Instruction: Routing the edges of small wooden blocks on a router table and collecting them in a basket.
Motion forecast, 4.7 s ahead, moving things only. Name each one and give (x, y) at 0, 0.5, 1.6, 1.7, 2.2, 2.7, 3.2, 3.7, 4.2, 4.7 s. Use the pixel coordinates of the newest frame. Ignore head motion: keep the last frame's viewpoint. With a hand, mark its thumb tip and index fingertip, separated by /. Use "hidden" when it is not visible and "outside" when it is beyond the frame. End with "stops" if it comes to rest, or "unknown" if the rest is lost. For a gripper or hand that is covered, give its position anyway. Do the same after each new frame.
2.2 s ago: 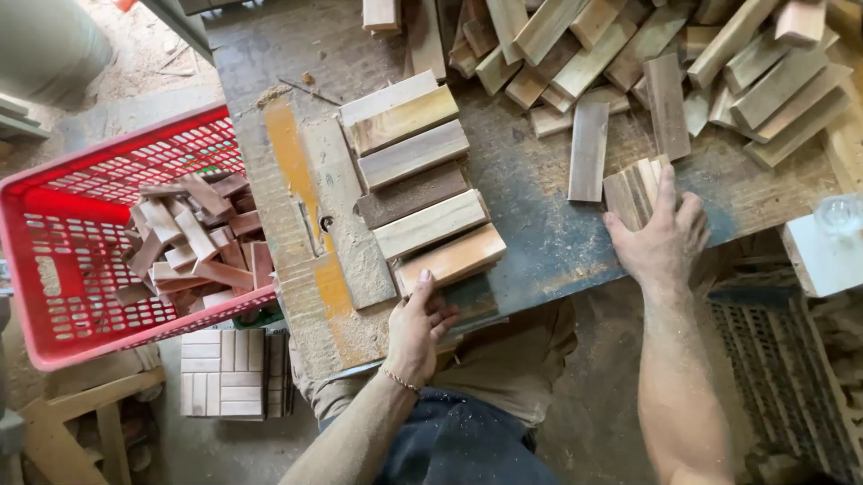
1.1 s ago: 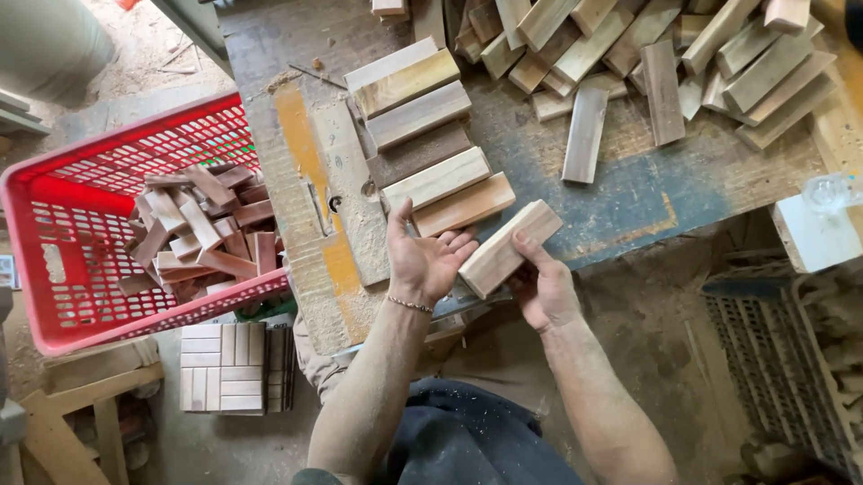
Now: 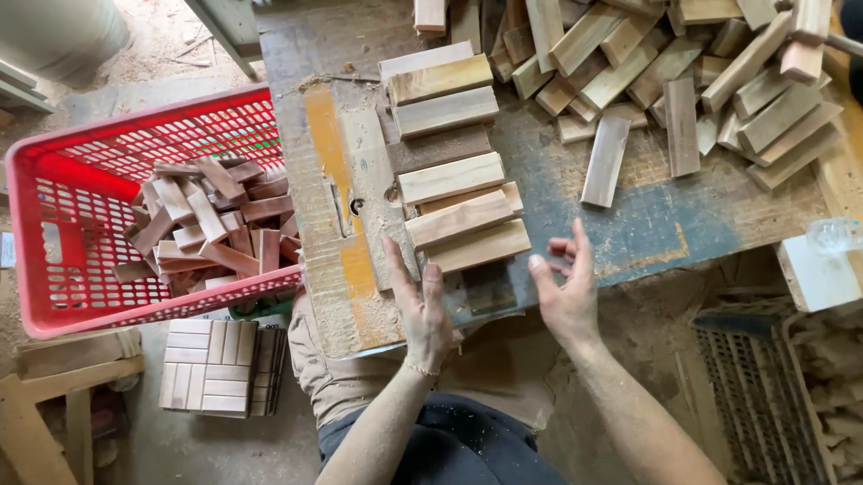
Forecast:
row of stacked wooden blocks: (446, 151) (446, 151) (452, 148) (457, 147) (458, 150) (461, 145) (459, 132) stops
pale tan wooden block: (479, 247) (480, 244) (481, 249) (481, 249) (481, 249) (484, 246) (490, 224) (478, 234) (309, 299) (322, 293)
pinkish streaked wooden block: (460, 218) (467, 209) (476, 215) (476, 215) (476, 215) (478, 213) (476, 191) stops
left hand: (429, 261)/(382, 236) (450, 226)/(400, 194) (394, 137)/(383, 110) (402, 133)/(387, 107) (391, 101)/(372, 87) (432, 242)/(403, 209) (457, 217)/(417, 189) (468, 276)/(410, 228) (273, 314)/(259, 299) (293, 293)/(241, 274)
right hand: (532, 259)/(578, 223) (499, 204)/(514, 166) (498, 110)/(492, 99) (505, 108)/(500, 97) (481, 53)/(480, 52) (561, 202)/(534, 174) (525, 182)/(524, 152) (506, 248)/(538, 199) (337, 304)/(337, 283) (334, 306)/(339, 269)

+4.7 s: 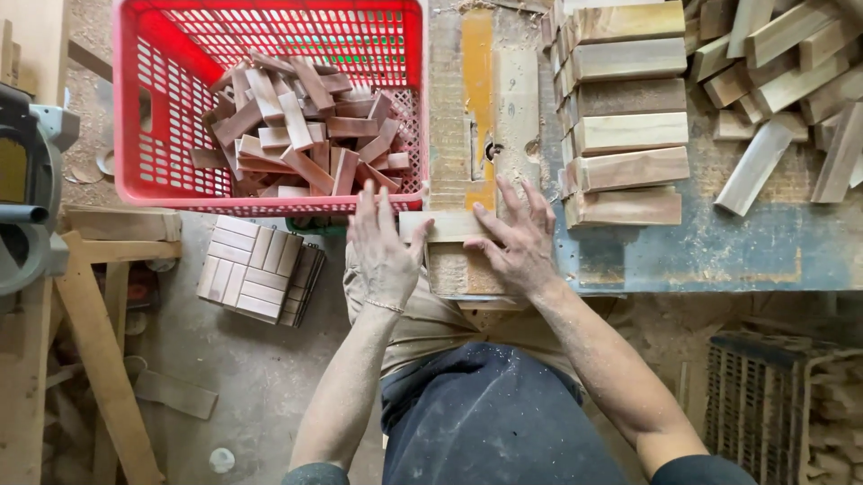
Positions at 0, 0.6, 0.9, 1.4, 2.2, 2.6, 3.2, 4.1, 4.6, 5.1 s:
pale tan wooden block: (445, 226) (462, 162) (465, 144) (471, 85) (447, 240) (459, 215) (466, 153) (440, 101) (261, 117) hidden
left hand: (431, 220)/(385, 188) (462, 179)/(461, 149) (463, 162)/(461, 132) (461, 94)/(469, 68) (451, 237)/(416, 235) (460, 236)/(464, 213) (456, 167)/(463, 150) (417, 90)/(425, 98) (287, 162)/(273, 154) (609, 246)/(583, 181)
right hand: (467, 243)/(475, 208) (469, 179)/(473, 142) (467, 159)/(474, 125) (477, 97)/(485, 59) (456, 268)/(467, 221) (465, 233)/(472, 196) (466, 164)/(470, 132) (469, 86)/(469, 40) (537, 175)/(546, 128) (661, 220)/(693, 176)

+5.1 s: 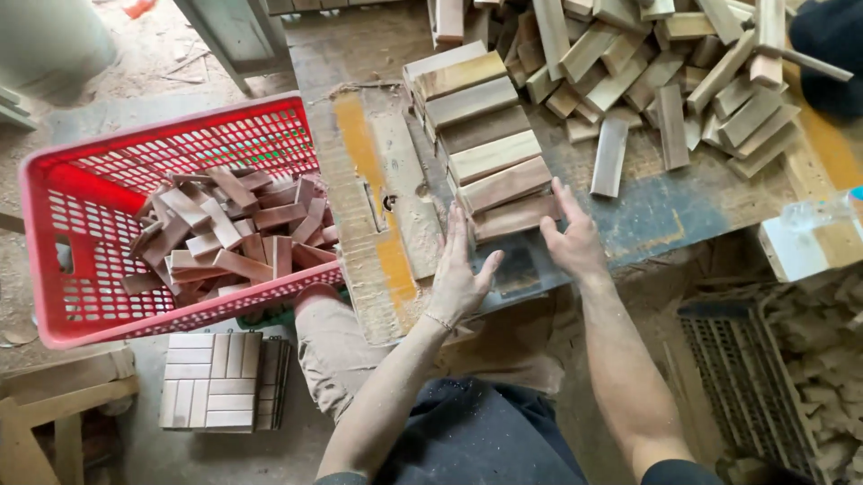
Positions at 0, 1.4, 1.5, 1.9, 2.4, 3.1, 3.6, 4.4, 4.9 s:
reddish-brown wooden block: (515, 217) (374, 243) (373, 228) (369, 200) (358, 138) (359, 248) (395, 268) (383, 194) (360, 130)
left hand: (501, 255)/(461, 208) (370, 258)/(370, 240) (365, 245)/(366, 227) (363, 217)/(362, 199) (351, 150)/(350, 132) (356, 235)/(329, 235) (385, 284)/(385, 262) (375, 210)/(370, 188) (350, 140)/(346, 120)
right hand: (541, 221)/(553, 178) (373, 255)/(377, 223) (370, 244)/(374, 212) (366, 215)/(364, 183) (352, 148)/(351, 116) (378, 275)/(382, 227) (394, 281)/(392, 252) (379, 208)/(373, 177) (355, 137)/(351, 109)

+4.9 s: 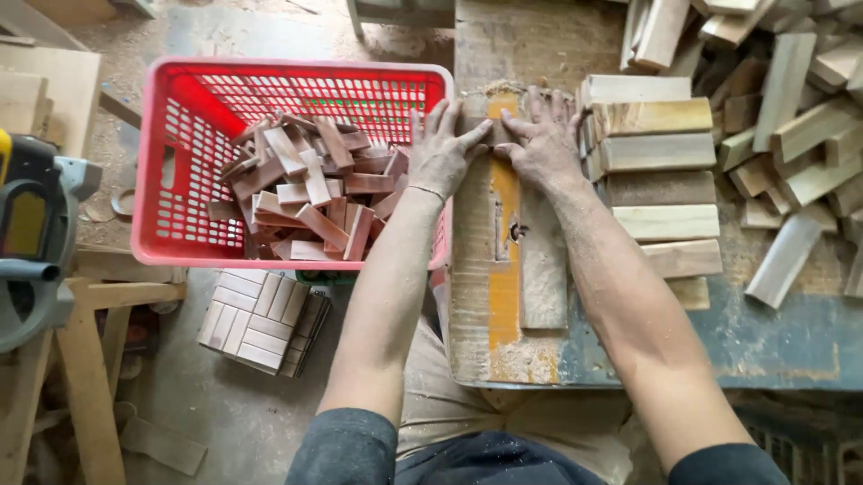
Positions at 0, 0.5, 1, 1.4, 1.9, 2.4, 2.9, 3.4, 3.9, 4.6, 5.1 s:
reddish-brown wooden block: (491, 132) (418, 153) (265, 188) stops
pinkish streaked wooden block: (678, 257) (678, 257) (678, 257) (649, 287) (480, 307) (494, 301) (494, 247) (496, 198) (505, 141) (479, 321) (498, 304)
left hand: (486, 147)/(489, 124) (405, 150)/(417, 160) (506, 234)/(503, 210) (614, 331)/(604, 275) (453, 295)/(439, 280) (482, 315)/(486, 290) (481, 259)/(488, 233) (485, 209)/(491, 183) (491, 152)/(491, 129) (466, 316)/(452, 273) (487, 318)/(493, 293)
right hand: (496, 147)/(499, 114) (520, 186)/(530, 144) (719, 273)/(746, 241) (666, 325)/(700, 288) (498, 315)/(515, 275) (491, 315)/(501, 279) (494, 260)/(502, 224) (499, 210)/(504, 174) (502, 159)/(519, 119) (492, 344)/(506, 304) (494, 322)/(505, 282)

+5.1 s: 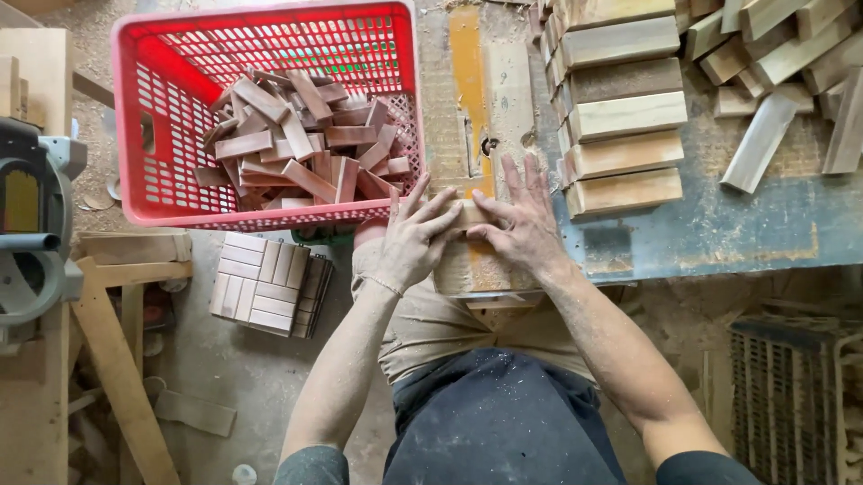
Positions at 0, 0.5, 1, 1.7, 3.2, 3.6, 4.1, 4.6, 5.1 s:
pinkish streaked wooden block: (467, 213) (466, 158) (466, 98) (452, 135) (232, 157) stops
golden tan wooden block: (628, 190) (628, 190) (628, 190) (628, 190) (489, 188) (449, 238) (456, 201) (453, 142) (452, 82)
left hand: (459, 230)/(463, 205) (453, 167)/(454, 143) (444, 93)/(448, 73) (402, 82)/(435, 116) (461, 222)/(421, 182) (408, 226)/(400, 229) (455, 217)/(450, 190) (451, 155)/(444, 128) (443, 94)/(441, 66)
right hand: (466, 232)/(474, 195) (457, 164)/(466, 127) (455, 90)/(458, 52) (479, 100)/(465, 72) (530, 210)/(554, 175) (478, 232)/(488, 202) (460, 225)/(467, 185) (456, 164)/(460, 125) (450, 95)/(455, 58)

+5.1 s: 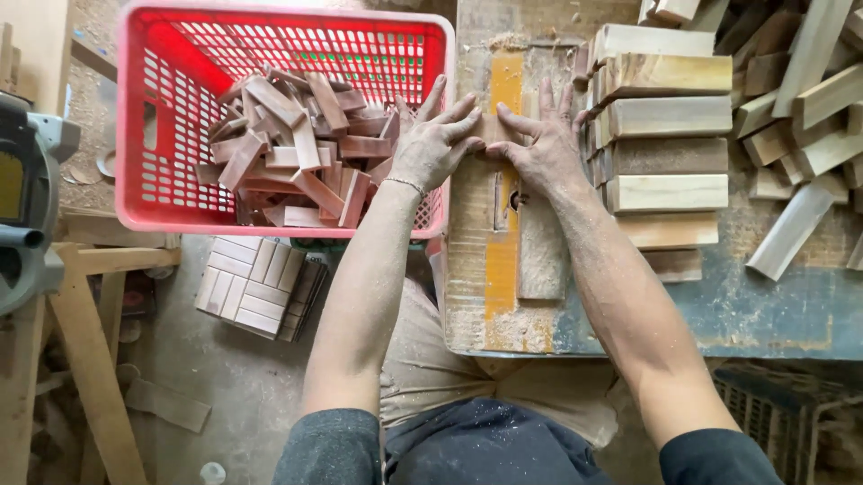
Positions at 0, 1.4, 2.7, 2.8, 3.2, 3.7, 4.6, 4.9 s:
golden tan wooden block: (491, 129) (497, 267) (499, 99) (498, 115) (481, 130) (267, 154) hidden hidden
dark brown wooden block: (672, 265) (672, 265) (672, 265) (672, 265) (672, 265) (672, 265) (610, 280) (496, 280)
left hand: (480, 141)/(481, 111) (482, 284)/(488, 264) (489, 116)/(489, 98) (494, 118)/(489, 110) (443, 61)/(484, 113) (287, 162)/(293, 166) (558, 310)/(525, 257) (460, 302)/(441, 272)
right hand: (489, 146)/(498, 107) (494, 289)/(507, 250) (503, 117)/(507, 82) (517, 114)/(513, 101) (534, 81)/(529, 75) (575, 190)/(577, 158) (637, 311)/(694, 283) (537, 300)/(561, 267)

